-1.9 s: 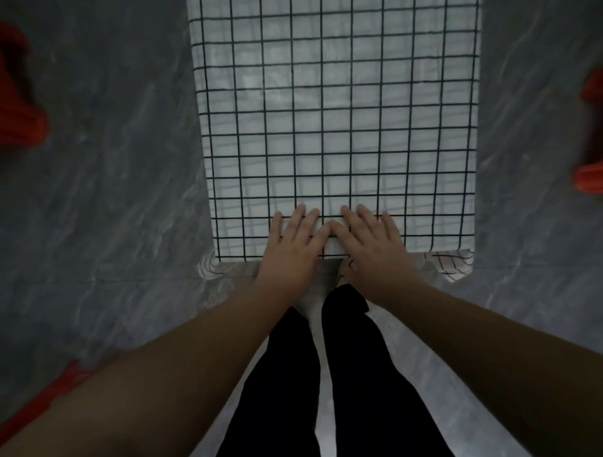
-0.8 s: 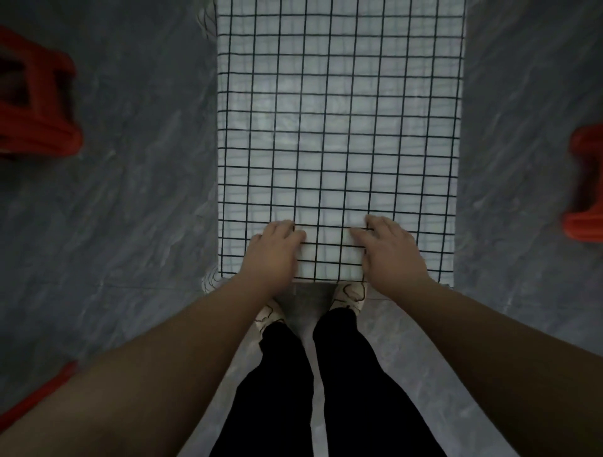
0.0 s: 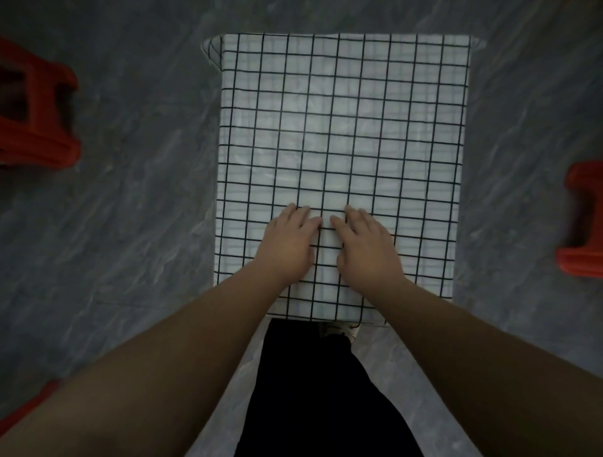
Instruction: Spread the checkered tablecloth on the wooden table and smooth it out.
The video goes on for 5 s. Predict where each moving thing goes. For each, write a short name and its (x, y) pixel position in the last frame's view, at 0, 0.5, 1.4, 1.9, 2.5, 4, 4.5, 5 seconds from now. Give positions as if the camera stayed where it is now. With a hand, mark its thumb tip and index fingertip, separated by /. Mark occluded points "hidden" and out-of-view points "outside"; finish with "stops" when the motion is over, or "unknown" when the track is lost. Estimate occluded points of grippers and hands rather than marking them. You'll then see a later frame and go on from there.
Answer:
left hand: (310, 246)/(317, 215) (255, 223)/(267, 196) (261, 159)/(268, 123) (303, 102)/(311, 74) (308, 66)/(315, 44) (272, 42)/(267, 41) (253, 30)/(245, 5) outside
right hand: (342, 250)/(337, 216) (390, 232)/(388, 201) (398, 153)/(406, 121) (365, 108)/(363, 80) (357, 60)/(354, 33) (411, 42)/(416, 43) (396, 24)/outside unknown

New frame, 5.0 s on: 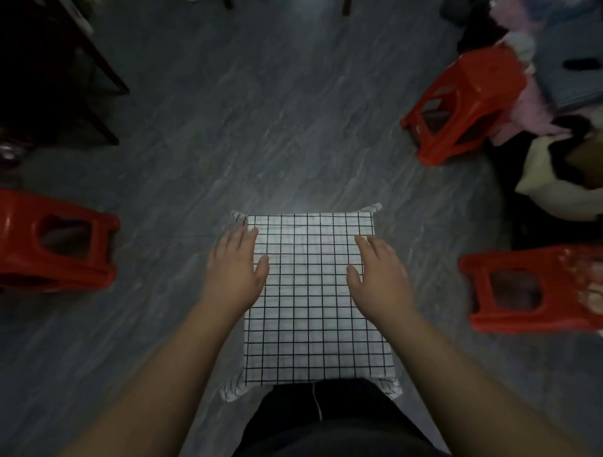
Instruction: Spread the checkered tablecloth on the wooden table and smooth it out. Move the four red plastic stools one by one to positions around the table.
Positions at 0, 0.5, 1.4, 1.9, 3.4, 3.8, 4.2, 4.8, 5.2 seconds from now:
left hand: (265, 256)/(251, 230) (256, 297)/(231, 260) outside unknown
right hand: (350, 267)/(360, 237) (384, 297)/(390, 254) outside unknown

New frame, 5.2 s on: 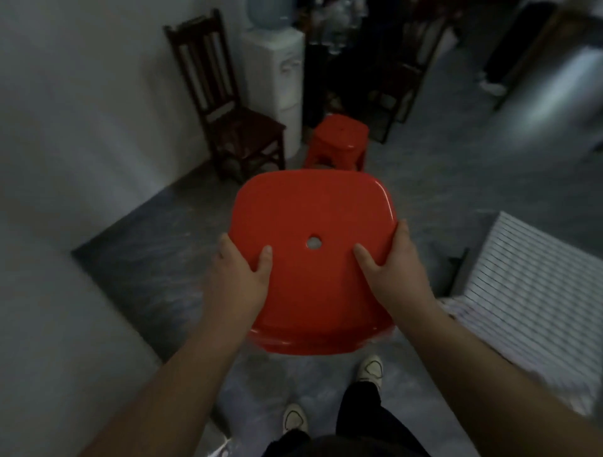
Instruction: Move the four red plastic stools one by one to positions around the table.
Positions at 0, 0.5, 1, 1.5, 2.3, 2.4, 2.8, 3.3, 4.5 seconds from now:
red plastic stool: (315, 256) (468, 339) (566, 430) (512, 416) (450, 407) (448, 406) (442, 386) stops
left hand: (268, 243)/(228, 235) (483, 322)/(432, 282) outside (589, 421)/(542, 382) (492, 397)/(473, 373) (490, 398)/(470, 373) (517, 397)/(498, 372) outside (309, 161)/(293, 140)
right hand: (356, 242)/(404, 213) outside outside outside (537, 434)/(564, 437) (536, 434)/(563, 437) outside/(593, 444) outside (361, 167)/(371, 144)

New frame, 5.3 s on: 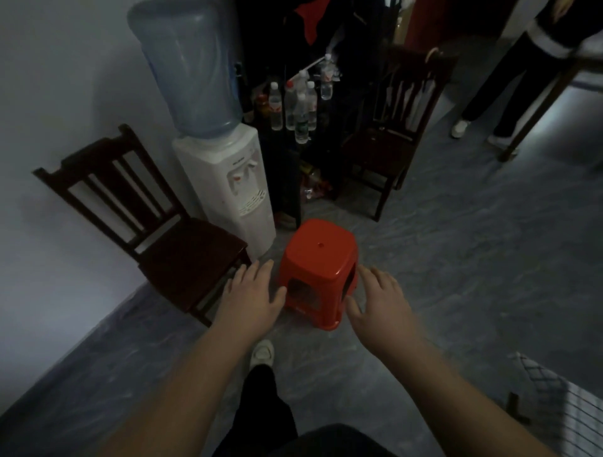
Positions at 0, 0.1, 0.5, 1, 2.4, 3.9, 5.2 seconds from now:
red plastic stool: (319, 267) (319, 267) (319, 267) (322, 271) (382, 227) (462, 419) (430, 435)
left hand: (283, 286)/(268, 258) (286, 262)/(275, 239) (290, 202)/(288, 189) (307, 229)/(299, 221) (356, 152)/(351, 131) (520, 383)/(562, 372) (570, 344)/(601, 341)
right hand: (347, 297)/(361, 265) (343, 273)/(356, 247) (327, 216)/(345, 207) (335, 242)/(351, 243) (394, 189)/(439, 184) (507, 427)/outside (585, 435)/outside

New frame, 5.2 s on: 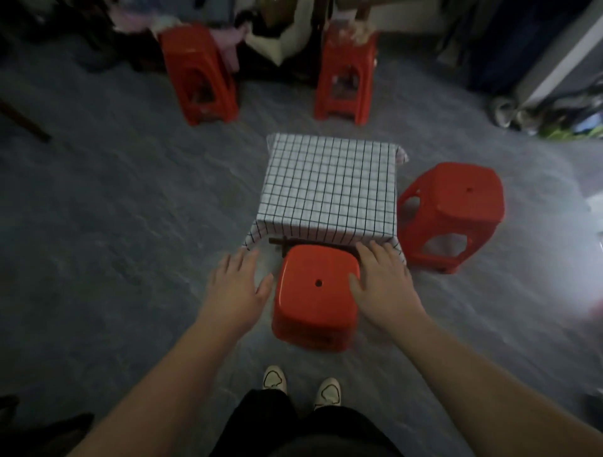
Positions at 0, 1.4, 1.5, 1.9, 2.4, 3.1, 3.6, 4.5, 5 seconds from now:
red plastic stool: (200, 71) (200, 71) (200, 71) (200, 71) (200, 71) (200, 71) (200, 71) (199, 66) (176, 11)
left hand: (267, 272)/(252, 244) outside outside outside outside outside outside (176, 42)/(164, 37) outside
right hand: (350, 272)/(362, 240) outside outside (33, 45)/(49, 17) outside outside outside (195, 41)/(210, 34) outside

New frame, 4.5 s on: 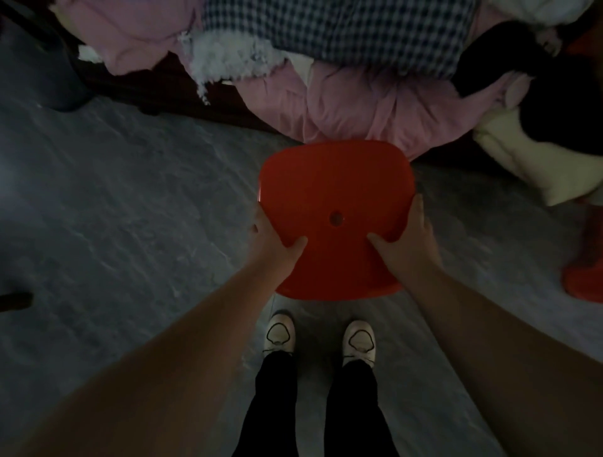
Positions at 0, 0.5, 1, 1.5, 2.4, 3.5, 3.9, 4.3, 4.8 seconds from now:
red plastic stool: (336, 221) (357, 226) outside hidden hidden outside outside outside outside
left hand: (306, 235)/(255, 199) (274, 267)/(130, 113) unknown
right hand: (370, 231)/(422, 192) (472, 317)/outside unknown

